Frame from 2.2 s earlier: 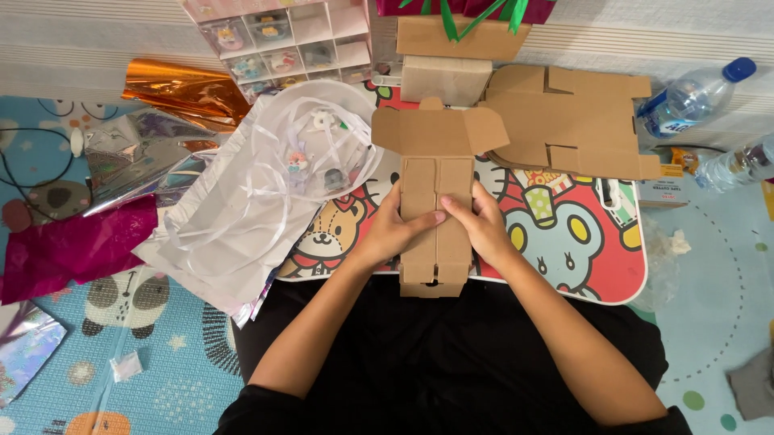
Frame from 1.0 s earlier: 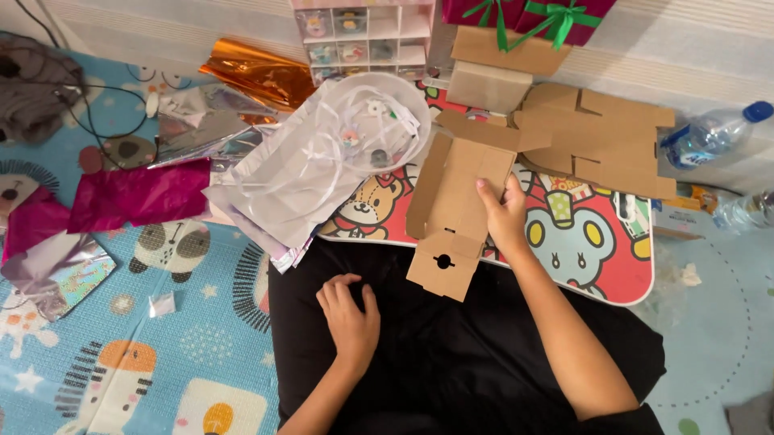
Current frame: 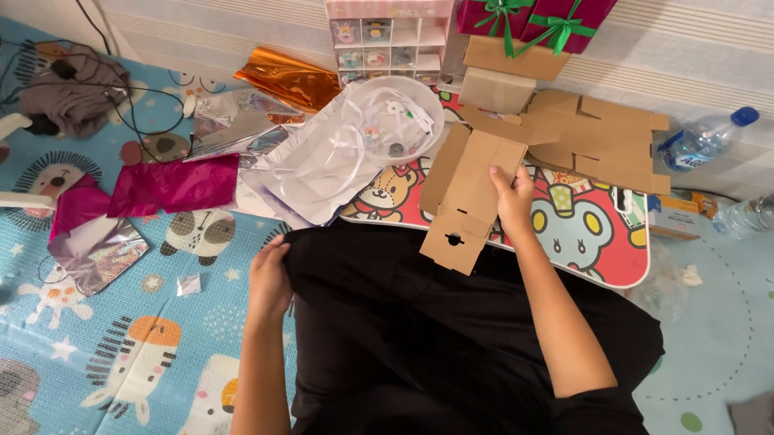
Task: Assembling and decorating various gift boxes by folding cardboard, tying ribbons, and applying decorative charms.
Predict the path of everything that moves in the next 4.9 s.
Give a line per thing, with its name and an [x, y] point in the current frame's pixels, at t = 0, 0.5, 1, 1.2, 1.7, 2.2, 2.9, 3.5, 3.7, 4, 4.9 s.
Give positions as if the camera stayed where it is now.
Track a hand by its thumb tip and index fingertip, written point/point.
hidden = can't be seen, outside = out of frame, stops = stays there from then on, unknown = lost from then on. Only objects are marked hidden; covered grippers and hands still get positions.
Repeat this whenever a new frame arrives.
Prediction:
left hand: [285, 245]/[284, 235] [272, 237]/[258, 222] [278, 261]/[275, 253] [274, 221]/[269, 215] [465, 179]/[456, 145] [475, 189]/[465, 175] [449, 150]/[454, 155] [442, 153]/[450, 157] [456, 156]/[454, 153] [455, 159]/[449, 157] [454, 162]/[453, 150]

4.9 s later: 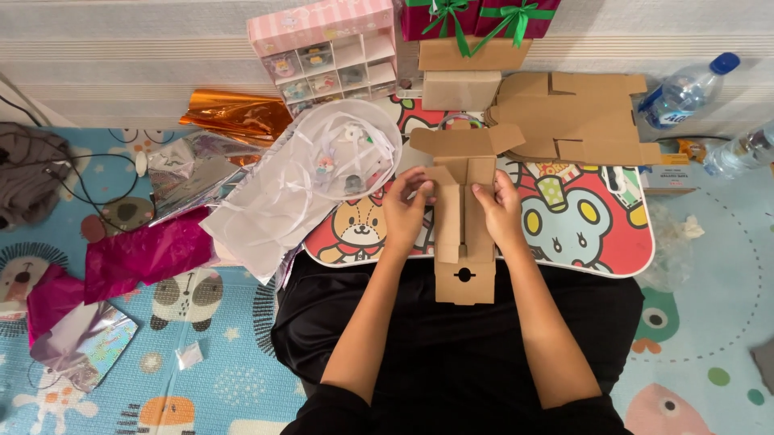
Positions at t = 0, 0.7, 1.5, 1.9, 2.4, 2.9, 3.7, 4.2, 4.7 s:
brown cardboard box blank with round hole: [464, 207] [459, 202] [452, 195] [453, 193] [459, 187] stops
left hand: [430, 182]/[426, 170] [435, 181]/[425, 159] [438, 183]/[427, 161] [440, 187]/[433, 164] [434, 193]/[439, 156] [453, 201]/[451, 177] [460, 210]/[457, 181] [452, 210]/[455, 178] [439, 212]/[457, 171]
right hand: [471, 186]/[476, 170] [471, 184]/[474, 167] [464, 181]/[481, 157] [462, 183]/[464, 172] [473, 188]/[465, 163] [470, 191]/[466, 163] [460, 192]/[459, 180] [453, 206]/[464, 167] [453, 211]/[466, 166]

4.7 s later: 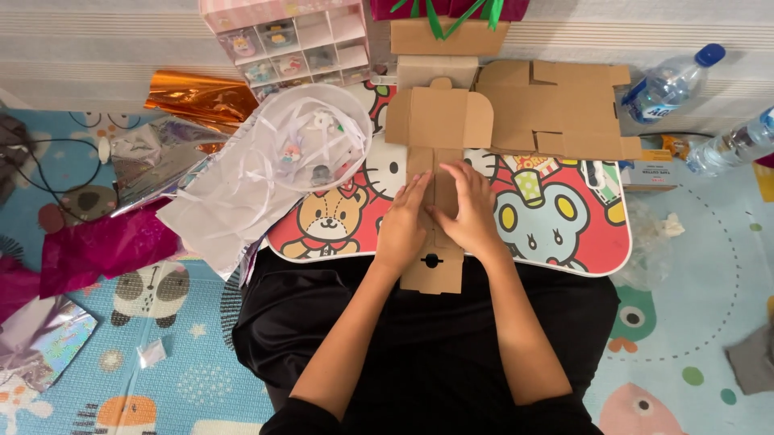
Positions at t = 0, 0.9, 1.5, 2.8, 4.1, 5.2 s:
left hand: [411, 211]/[430, 169] [409, 211]/[434, 183] [416, 205]/[434, 189] [409, 199]/[407, 183] [398, 192]/[385, 215] [389, 193]/[385, 172]
right hand: [427, 210]/[441, 164] [473, 198]/[489, 151] [474, 181]/[477, 180] [482, 192]/[485, 183] [469, 271]/[505, 207] [476, 289]/[452, 245]

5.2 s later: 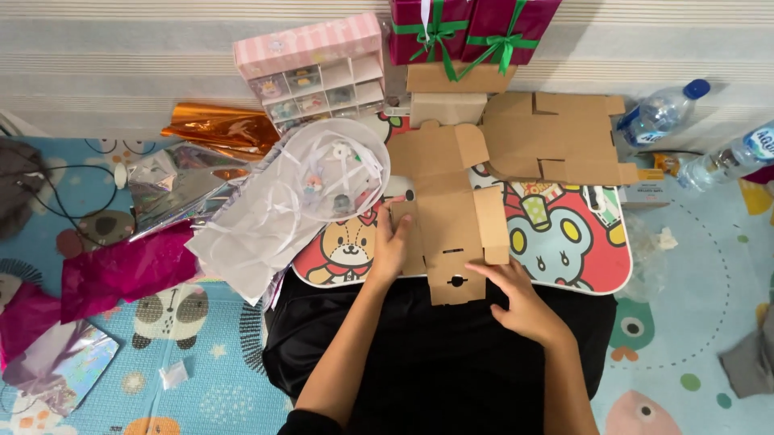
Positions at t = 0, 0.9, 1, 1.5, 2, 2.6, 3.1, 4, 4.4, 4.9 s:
brown cardboard box blank with round hole: [445, 213] [458, 219] [458, 217] [467, 208] [453, 206] [455, 207] [456, 210] [456, 222] [453, 219] [445, 223]
left hand: [407, 218]/[402, 198] [438, 241]/[416, 185] [425, 244]/[418, 189] [437, 247]/[417, 190] [424, 228]/[421, 193] [417, 226]/[413, 207] [421, 235]/[406, 188] [417, 217]/[406, 242] [416, 215]/[409, 228] [414, 227]/[416, 229]
right hand: [492, 308]/[468, 266] [494, 240]/[537, 206] [497, 233]/[515, 212] [489, 223]/[497, 220] [483, 225]/[493, 223] [482, 230]/[514, 197] [489, 230]/[496, 217] [501, 220]/[503, 239] [489, 219]/[495, 232] [483, 225]/[497, 202]

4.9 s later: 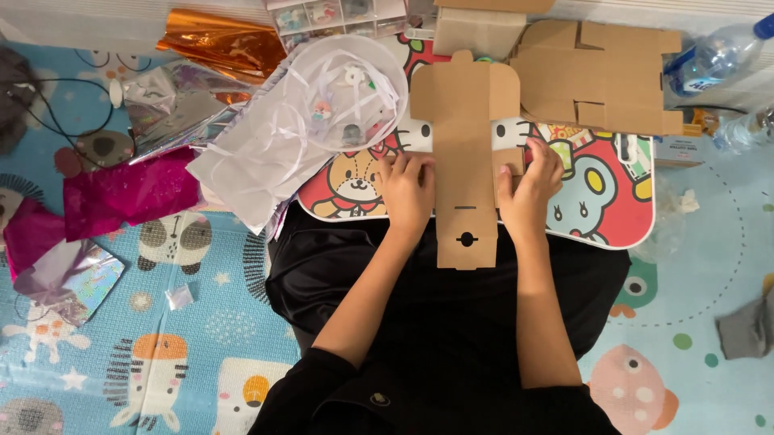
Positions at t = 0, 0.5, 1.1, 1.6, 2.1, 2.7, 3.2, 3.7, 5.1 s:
small blue charm in clear packet: [351, 134] [351, 134] [353, 123] [355, 113] [463, 135] [458, 148] [467, 164] [468, 165] [466, 186]
left hand: [428, 163]/[431, 166] [430, 164]/[427, 151] [420, 169]/[417, 166] [427, 165]/[419, 160] [427, 152]/[427, 155] [454, 141]/[452, 136] [464, 154]/[465, 149] [463, 157]/[454, 156] [458, 183]/[465, 161]
right hand: [504, 166]/[524, 140] [502, 168]/[499, 148] [361, 145]/[345, 122] [367, 124]/[356, 112] [459, 161]/[460, 129] [461, 154]/[470, 124] [478, 156]/[478, 149] [516, 175]/[515, 167] [488, 204]/[501, 155]

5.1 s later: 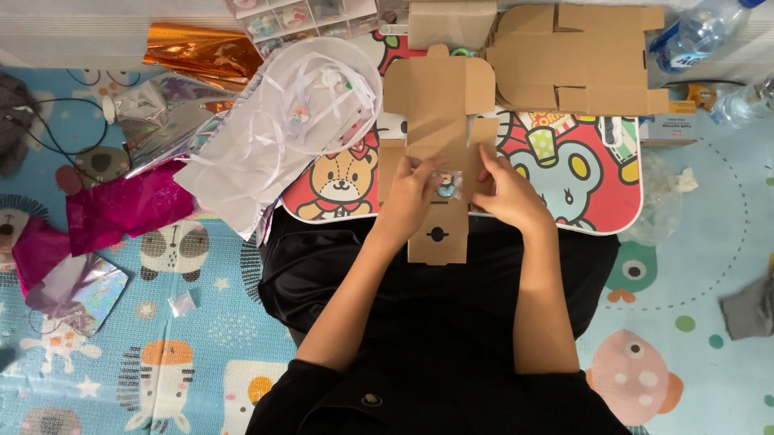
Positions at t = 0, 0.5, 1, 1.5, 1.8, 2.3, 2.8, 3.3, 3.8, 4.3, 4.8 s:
brown cardboard box blank with round hole: [437, 155] [435, 155] [436, 154] [437, 155] [439, 155] [434, 158] [437, 153] [443, 144] stops
small blue charm in clear packet: [446, 185] [446, 184] [447, 183] [448, 182] [450, 179] [448, 182] [447, 164] stops
left hand: [440, 181]/[446, 159] [442, 191]/[436, 173] [442, 189]/[438, 169] [447, 189]/[455, 164] [448, 188]/[454, 161] [444, 193]/[446, 175] [424, 178]/[424, 159] [426, 180]/[424, 158] [427, 174]/[425, 151] [386, 91]/[383, 54] [431, 86]/[426, 72]
right hand: [472, 201]/[484, 151] [458, 204]/[468, 153] [459, 201]/[459, 172] [460, 197]/[459, 170] [462, 194]/[460, 166] [460, 199]/[461, 168] [482, 178]/[486, 152] [498, 94]/[516, 62] [490, 88]/[506, 78] [487, 91]/[508, 75] [488, 99]/[491, 93]

